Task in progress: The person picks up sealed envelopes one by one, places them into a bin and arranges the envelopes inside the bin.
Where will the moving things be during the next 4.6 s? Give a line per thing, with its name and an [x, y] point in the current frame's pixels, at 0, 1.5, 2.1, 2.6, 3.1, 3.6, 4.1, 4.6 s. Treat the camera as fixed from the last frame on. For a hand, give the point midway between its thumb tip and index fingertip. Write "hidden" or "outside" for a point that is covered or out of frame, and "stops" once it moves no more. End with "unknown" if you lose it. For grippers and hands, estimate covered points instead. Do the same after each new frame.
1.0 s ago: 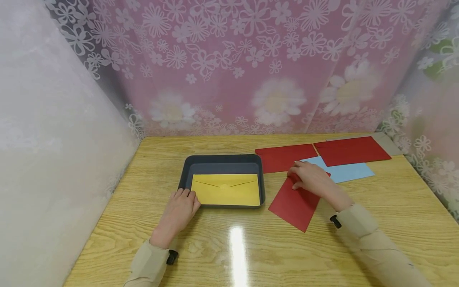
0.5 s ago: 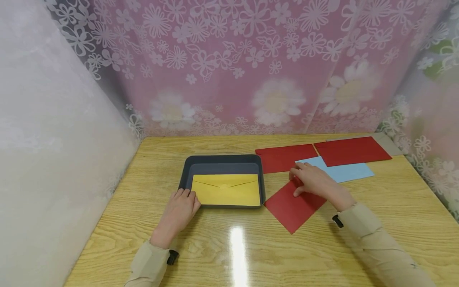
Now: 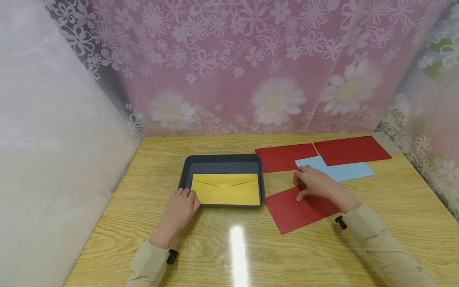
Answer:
red envelope: [304, 206] [308, 175] [292, 168] [248, 166] [226, 174] [226, 186] stops
right hand: [301, 193] [298, 157] [284, 148] [249, 147] [230, 157] [237, 170] [262, 156] [307, 147]

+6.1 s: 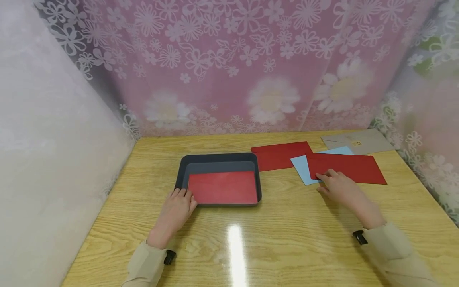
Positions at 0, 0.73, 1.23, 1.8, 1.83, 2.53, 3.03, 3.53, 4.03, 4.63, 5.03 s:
red envelope: [345, 168] [342, 172] [332, 183] [319, 196] [319, 196] [317, 198] [313, 209] [313, 222] [310, 203] [304, 180] [277, 175]
right hand: [322, 183] [339, 164] [332, 174] [318, 185] [317, 186] [312, 190] [304, 198] [303, 203] [298, 186] [287, 160] [262, 154]

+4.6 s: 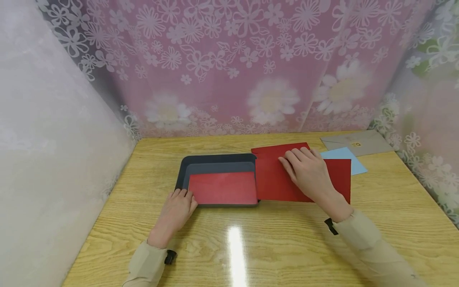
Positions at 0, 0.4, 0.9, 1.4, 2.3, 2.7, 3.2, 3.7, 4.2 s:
red envelope: [303, 180] [277, 174] [235, 168] [225, 178] [223, 188] stops
light blue envelope: [339, 155] [339, 155] [339, 155] [339, 155] [339, 155] [339, 155] [327, 165] [326, 168] [322, 185]
right hand: [287, 160] [262, 154] [233, 148] [223, 161] [249, 162] [291, 154] [321, 167] [321, 179] [314, 195]

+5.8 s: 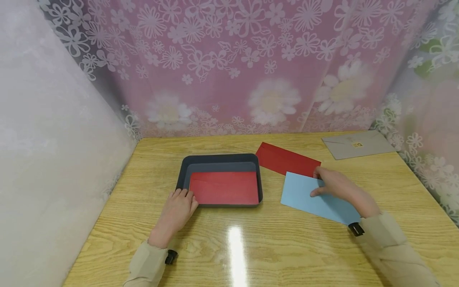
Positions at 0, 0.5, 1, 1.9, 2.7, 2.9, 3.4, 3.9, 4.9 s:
light blue envelope: [321, 198] [321, 192] [324, 179] [234, 163] [226, 181] [224, 184] stops
red envelope: [288, 163] [288, 163] [288, 163] [288, 163] [288, 163] [288, 163] [288, 163] [289, 163] [295, 177]
right hand: [316, 188] [311, 175] [307, 162] [245, 146] [233, 165] [234, 169] [249, 160] [276, 155] [293, 183]

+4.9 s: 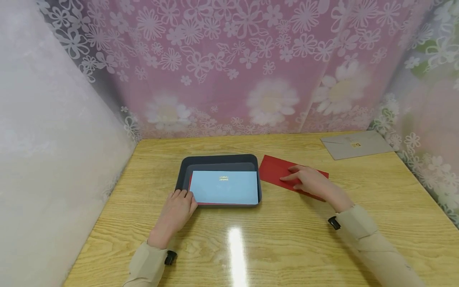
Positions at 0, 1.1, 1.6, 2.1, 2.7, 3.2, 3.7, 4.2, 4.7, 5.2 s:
red envelope: [293, 177] [299, 187] [299, 195] [301, 193] [301, 170] [262, 162] [223, 162] [225, 182] [223, 189] [223, 189]
right hand: [291, 183] [295, 178] [297, 184] [296, 176] [289, 152] [254, 144] [230, 147] [228, 166] [230, 171] [284, 142]

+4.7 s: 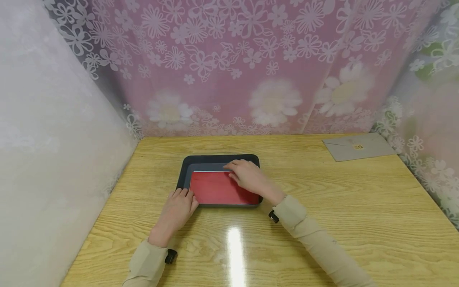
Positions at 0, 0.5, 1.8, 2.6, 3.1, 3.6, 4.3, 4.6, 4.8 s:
grey envelope: [359, 147] [359, 147] [349, 151] [343, 158] [328, 169] [316, 182] [312, 185] [311, 192] [310, 193]
right hand: [232, 171] [286, 143] [323, 175] [334, 168] [316, 180] [302, 195] [306, 178] [306, 183] [307, 184]

